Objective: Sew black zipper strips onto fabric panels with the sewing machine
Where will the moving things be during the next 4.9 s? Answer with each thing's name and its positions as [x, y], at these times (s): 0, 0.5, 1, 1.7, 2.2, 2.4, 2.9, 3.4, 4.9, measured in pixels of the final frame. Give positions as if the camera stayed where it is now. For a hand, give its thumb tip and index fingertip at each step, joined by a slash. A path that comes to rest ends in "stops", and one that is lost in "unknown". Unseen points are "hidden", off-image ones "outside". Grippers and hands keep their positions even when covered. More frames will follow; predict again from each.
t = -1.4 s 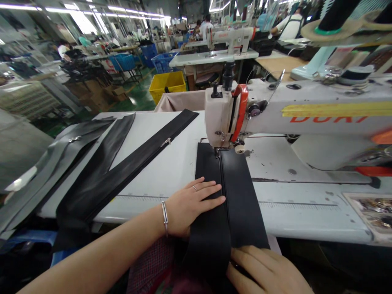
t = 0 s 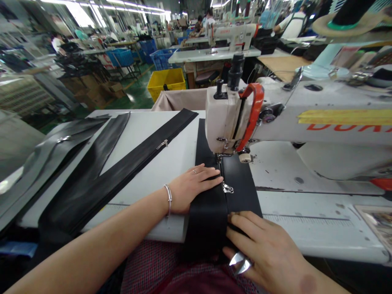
metal thread snips: [241, 263] [239, 200] [237, 195] [235, 190] [234, 189] stops
black zipper strip: [240, 189] [247, 222] [245, 218] [244, 216] [242, 208] [242, 205] [236, 195] [230, 161] [232, 161]
black fabric panel: [207, 198] [208, 201] [207, 203] [207, 199] [208, 180] [207, 168] [206, 158] [204, 148] [204, 149]
left hand: [202, 207]/[224, 181] [206, 208]/[224, 186] [206, 211]/[228, 194] [207, 211]/[224, 186] [204, 209]/[223, 185] [203, 209]/[224, 185] [215, 212]/[225, 185] [218, 207]/[224, 182] [220, 177]/[220, 177]
right hand: [231, 249]/[224, 234] [235, 195]/[228, 195] [228, 172]/[233, 172] [231, 185]/[224, 179] stops

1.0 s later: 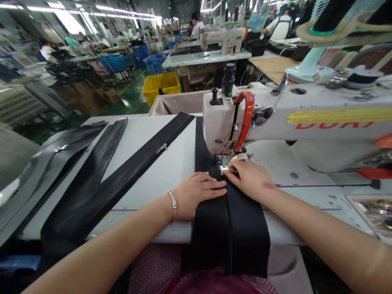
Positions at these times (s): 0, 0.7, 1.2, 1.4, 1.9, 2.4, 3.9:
metal thread snips: [237, 193] [235, 188] [234, 187] stops
black zipper strip: [246, 214] [244, 211] [243, 204] [242, 202] [236, 192] [229, 161] [230, 161]
black fabric panel: [209, 203] [209, 198] [209, 180] [207, 169] [205, 159] [203, 150] [203, 151]
left hand: [209, 210]/[229, 192] [209, 211]/[224, 185] [206, 208]/[224, 184] [205, 208]/[224, 184] [217, 210]/[225, 184] [220, 206]/[224, 181] [220, 176]/[220, 176]
right hand: [227, 171]/[233, 171] [231, 184]/[224, 178] stops

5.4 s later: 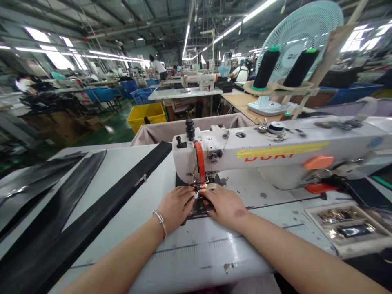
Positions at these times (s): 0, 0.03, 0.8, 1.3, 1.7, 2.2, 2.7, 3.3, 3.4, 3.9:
metal thread snips: [206, 206] [207, 206] outside outside outside [217, 231] [211, 224] [217, 227] [217, 227] [215, 224]
black zipper strip: [209, 180] [210, 179] [202, 189] hidden hidden hidden hidden hidden hidden hidden
black fabric panel: [183, 181] [183, 180] [177, 173] stops
black zipper strip: [110, 204] [110, 204] [122, 272] [210, 264] [220, 264] [225, 276] [226, 266] [224, 256] stops
black fabric panel: [66, 200] [66, 200] [66, 200] [66, 200] outside outside outside [186, 255] [185, 252] [185, 250]
left hand: [193, 201]/[197, 195] [193, 201]/[197, 194] [142, 235]/[145, 221] [88, 237]/[99, 221] [66, 248]/[57, 252] outside/[146, 274] [162, 212]/[175, 197] [186, 233]/[204, 213] [184, 236]/[204, 212] [189, 229]/[203, 209]
right hand: [209, 206]/[200, 195] [208, 205]/[200, 195] [178, 293]/[163, 273] [216, 225]/[217, 207] [232, 286]/[210, 265] [215, 224]/[211, 208] [209, 221]/[200, 206] [212, 220]/[203, 210] [211, 220]/[204, 210] [210, 216]/[203, 207]

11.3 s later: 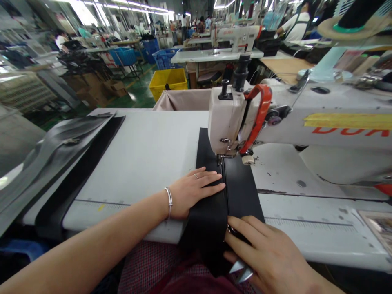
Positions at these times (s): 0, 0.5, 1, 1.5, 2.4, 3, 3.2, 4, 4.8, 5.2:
metal thread snips: [241, 272] [242, 261] [239, 251] [228, 179] [233, 188] [237, 194] [237, 193] [237, 193] [236, 188] [235, 189]
black zipper strip: [243, 196] [241, 190] [242, 187] [245, 223] [246, 217] [246, 219] [245, 215] [235, 195] [230, 165] [231, 164]
black fabric panel: [209, 204] [209, 199] [207, 197] [205, 201] [209, 205] [209, 199] [209, 186] [207, 160] [206, 150] [206, 150]
left hand: [200, 212]/[226, 187] [203, 211]/[225, 185] [203, 206]/[224, 179] [207, 189]/[216, 171] [206, 214]/[232, 198] [206, 212]/[227, 190] [207, 211]/[226, 189] [217, 211]/[225, 188] [214, 186]/[222, 180] [216, 181]/[222, 179]
right hand: [235, 253]/[224, 238] [236, 240]/[226, 234] [234, 231]/[226, 229] [228, 181]/[221, 173] [231, 152]/[229, 153] [234, 187]/[224, 183] [234, 188]/[225, 182] [233, 187]/[224, 181] [234, 184]/[224, 176] [234, 184]/[224, 175]

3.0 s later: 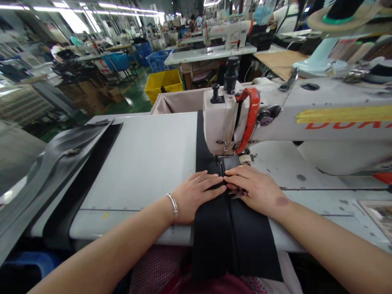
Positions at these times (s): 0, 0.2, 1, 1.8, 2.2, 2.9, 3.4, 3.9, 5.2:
metal thread snips: [238, 193] [237, 192] [237, 192] [236, 187] [236, 188] [232, 181] [232, 180] [232, 178] outside
black zipper strip: [248, 216] [246, 213] [236, 194] [230, 164] [230, 163] [229, 160] [230, 156] [232, 148] [232, 148]
black fabric panel: [210, 200] [210, 187] [206, 162] [204, 151] [204, 151] [203, 147] [203, 138] [203, 150] [203, 150]
left hand: [208, 213]/[228, 190] [210, 212]/[227, 189] [219, 211]/[226, 187] [214, 186]/[223, 179] [216, 182]/[222, 178] [213, 173]/[220, 171] [214, 177]/[219, 173] [139, 158]/[136, 146] unknown
right hand: [234, 186]/[225, 182] [235, 187]/[225, 182] [233, 186]/[225, 181] [234, 183]/[224, 176] [234, 183]/[224, 175] [231, 177]/[223, 165] [230, 180]/[223, 166] [230, 177]/[222, 164] outside/[265, 287]

